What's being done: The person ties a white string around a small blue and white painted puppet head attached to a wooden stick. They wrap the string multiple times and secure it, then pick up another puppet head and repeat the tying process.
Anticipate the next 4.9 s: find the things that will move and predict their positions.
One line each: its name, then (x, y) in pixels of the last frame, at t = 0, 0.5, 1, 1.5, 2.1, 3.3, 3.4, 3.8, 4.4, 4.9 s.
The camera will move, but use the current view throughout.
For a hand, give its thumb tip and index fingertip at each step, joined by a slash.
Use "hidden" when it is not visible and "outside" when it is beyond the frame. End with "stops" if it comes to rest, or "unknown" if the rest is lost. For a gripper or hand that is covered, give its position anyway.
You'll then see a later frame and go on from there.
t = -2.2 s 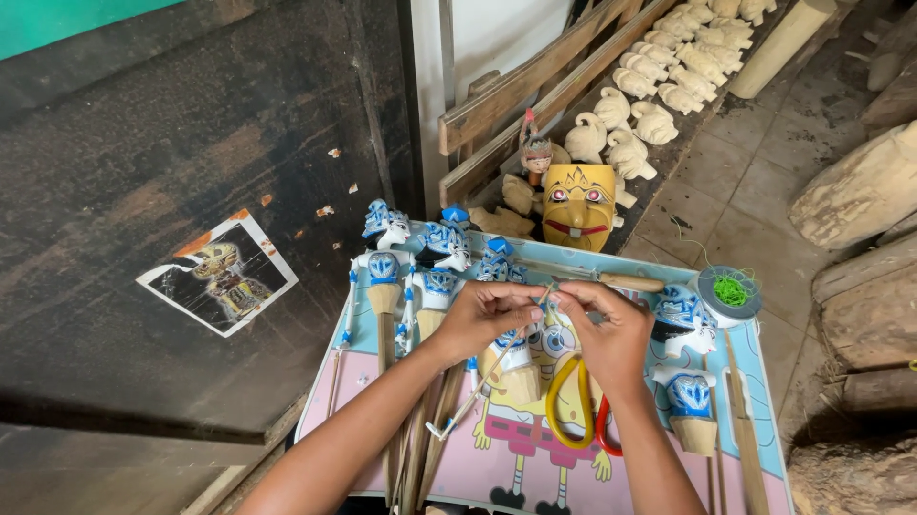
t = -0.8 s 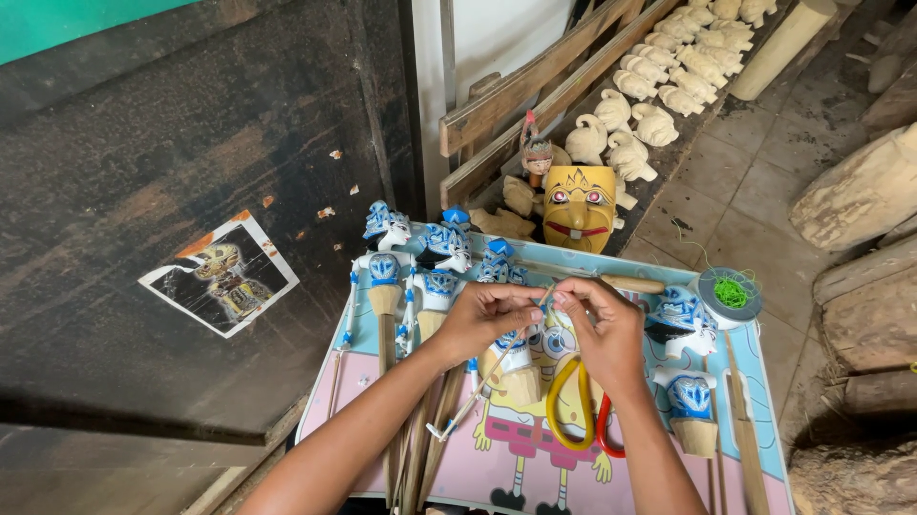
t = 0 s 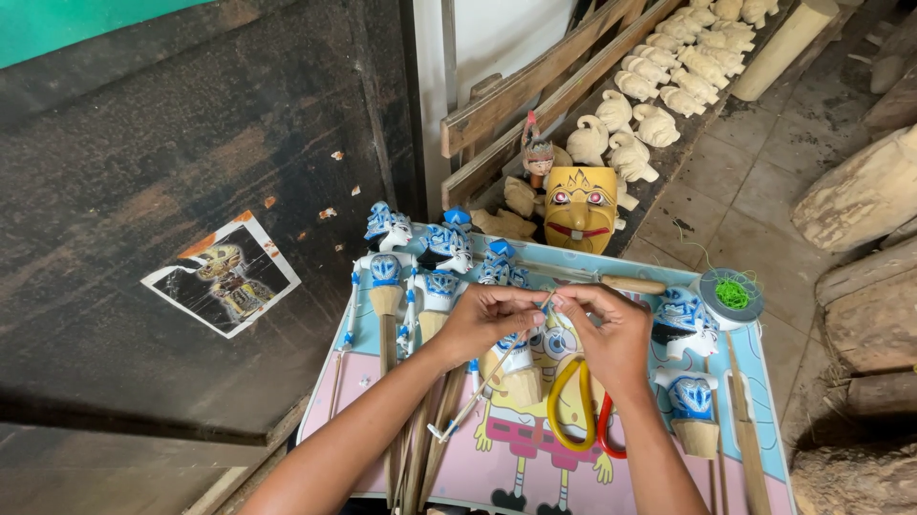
thin wooden stick: (493, 372) (491, 375) (492, 378) (489, 389) (491, 392) (491, 401) (496, 407) (505, 412) (506, 412) (505, 402)
short green string: (547, 299) (550, 301) hidden hidden (518, 306) (531, 317) (534, 319) (526, 313) (530, 310) (535, 304)
left hand: (541, 322)/(547, 294) (544, 322)/(549, 296) (543, 320)/(551, 297) (537, 303)/(550, 298) (464, 256)/(473, 256) (520, 305)/(494, 323) (521, 307)/(494, 324) (508, 291)/(487, 311) (519, 286)/(504, 303) (524, 295)/(531, 280)
right hand: (560, 295)/(557, 289) (558, 299)/(564, 284) (551, 304)/(561, 278) (541, 315)/(548, 292) (543, 319)/(542, 303) (544, 327)/(538, 321) (540, 329)/(539, 325) (542, 335)/(534, 325) (543, 332)/(537, 322) (549, 323)/(542, 316)

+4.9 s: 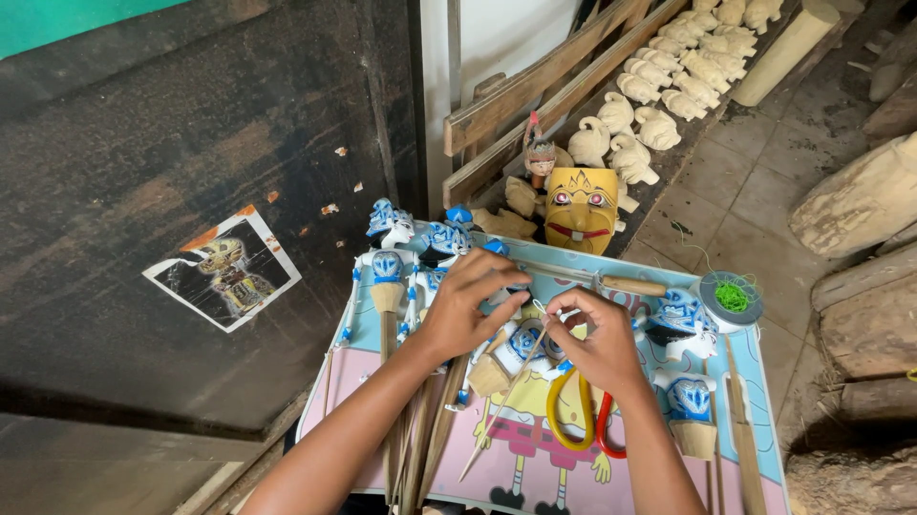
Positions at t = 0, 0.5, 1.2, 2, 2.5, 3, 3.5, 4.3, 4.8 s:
thin wooden stick: (506, 401) (516, 409) (517, 409) (518, 403) (513, 403) (509, 405) (520, 410) (538, 394) (546, 395)
left hand: (527, 294)/(534, 279) (532, 306)/(540, 303) (523, 292)/(532, 287) (479, 262)/(482, 262) (509, 309)/(544, 291) (529, 300)/(533, 305) (535, 303)/(529, 312) (540, 310)/(543, 327) (533, 304)/(537, 319)

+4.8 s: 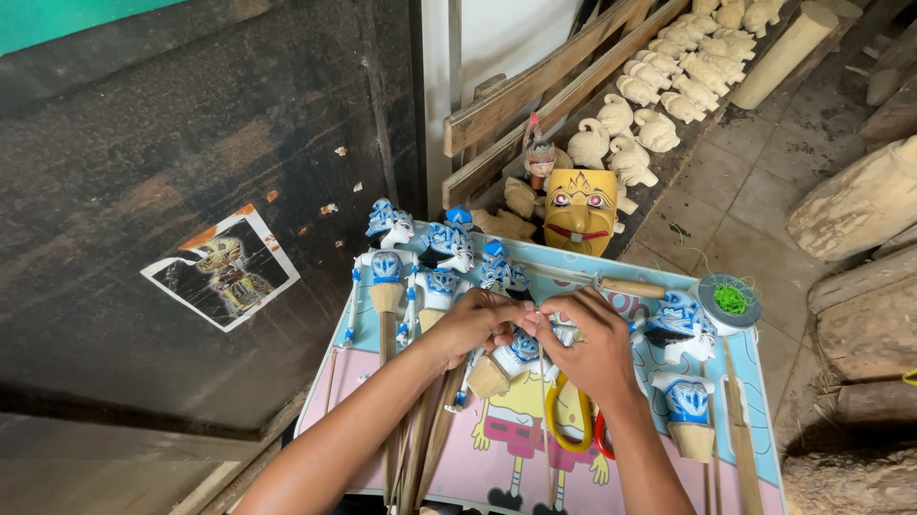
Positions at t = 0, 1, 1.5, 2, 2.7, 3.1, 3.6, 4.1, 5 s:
thin wooden stick: (545, 398) (546, 399) (538, 393) (539, 396) (546, 401) (555, 402) (550, 399) (547, 403) (562, 408)
left hand: (533, 306)/(536, 321) (523, 324)/(520, 333) (526, 318)/(528, 314) stops

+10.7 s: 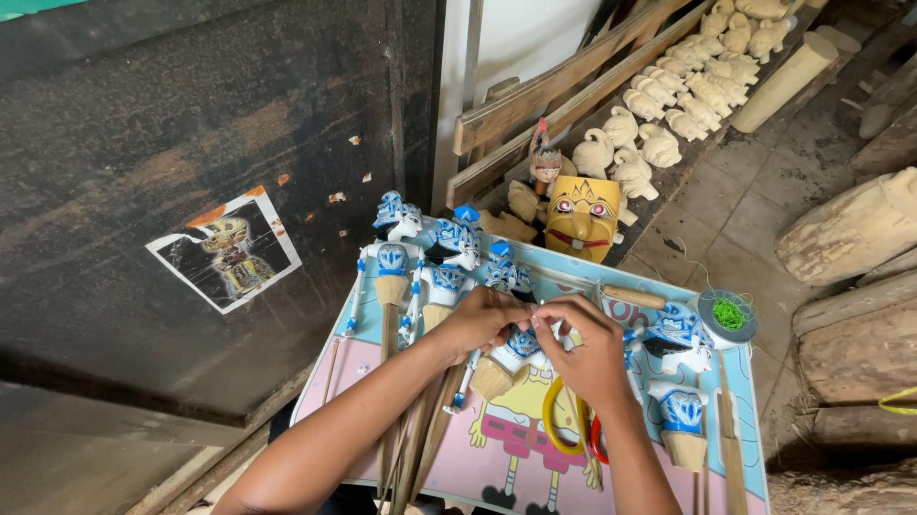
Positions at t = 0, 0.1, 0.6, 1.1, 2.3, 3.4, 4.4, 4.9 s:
thin wooden stick: (570, 403) (570, 403) (566, 406) (559, 404) (565, 404) (558, 407) (555, 406) (549, 405)
right hand: (535, 319)/(529, 315) (537, 316)/(531, 314) (535, 321)/(529, 320) (545, 311)/(541, 307) (545, 315)/(536, 307) (549, 315)/(542, 313) (552, 313)/(548, 311) (546, 306)/(545, 308)

